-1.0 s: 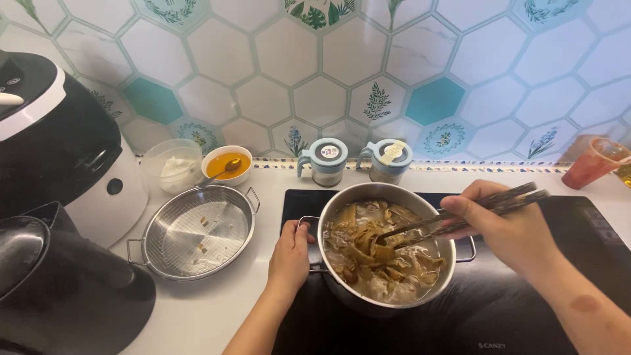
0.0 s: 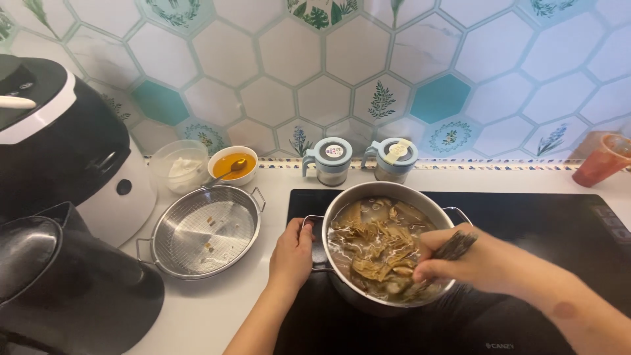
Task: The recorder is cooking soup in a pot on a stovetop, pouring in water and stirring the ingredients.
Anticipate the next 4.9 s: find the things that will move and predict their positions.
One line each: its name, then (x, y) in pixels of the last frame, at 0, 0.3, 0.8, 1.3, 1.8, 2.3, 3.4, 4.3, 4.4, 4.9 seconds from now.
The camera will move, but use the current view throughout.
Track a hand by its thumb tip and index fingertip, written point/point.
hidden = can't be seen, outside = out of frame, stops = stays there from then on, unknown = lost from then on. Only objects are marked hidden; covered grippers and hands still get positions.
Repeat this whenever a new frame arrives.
pair of long dark chopsticks: (441, 260) (461, 238) (489, 215) (459, 229) (434, 238) (414, 228) (484, 211) (481, 211) (467, 223) (428, 251)
right hand: (438, 236)/(451, 243) (442, 235)/(448, 245) (475, 185)/(478, 207) (444, 219)/(439, 230) (418, 233)/(419, 238) (402, 223)/(403, 228) (470, 188)/(477, 206) (463, 190)/(467, 206) (463, 194)/(460, 211) (412, 248)/(413, 240)

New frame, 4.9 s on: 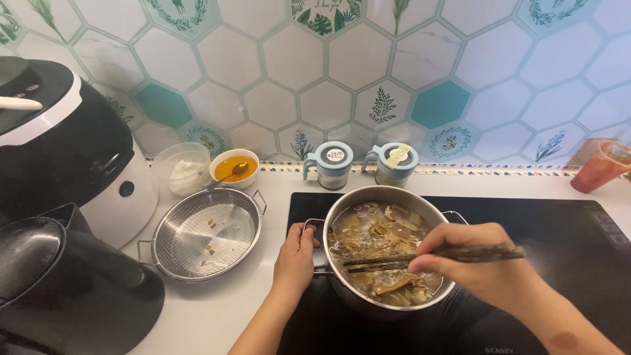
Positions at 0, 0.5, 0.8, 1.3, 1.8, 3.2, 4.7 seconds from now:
pair of long dark chopsticks: (434, 259) (397, 240) (438, 203) (445, 209) (460, 237) (460, 260) (487, 232)
left hand: (308, 230)/(312, 232) (309, 231)/(314, 235) (308, 231)/(313, 232) (307, 231)/(313, 232) (308, 232)/(313, 233) (309, 231)/(313, 234) (350, 235)/(348, 233)
right hand: (417, 255)/(418, 248) (381, 240)/(382, 240) (429, 191)/(427, 199) (423, 204)/(424, 203) (444, 215)/(443, 231) (437, 260)/(434, 256) (470, 203)/(470, 219)

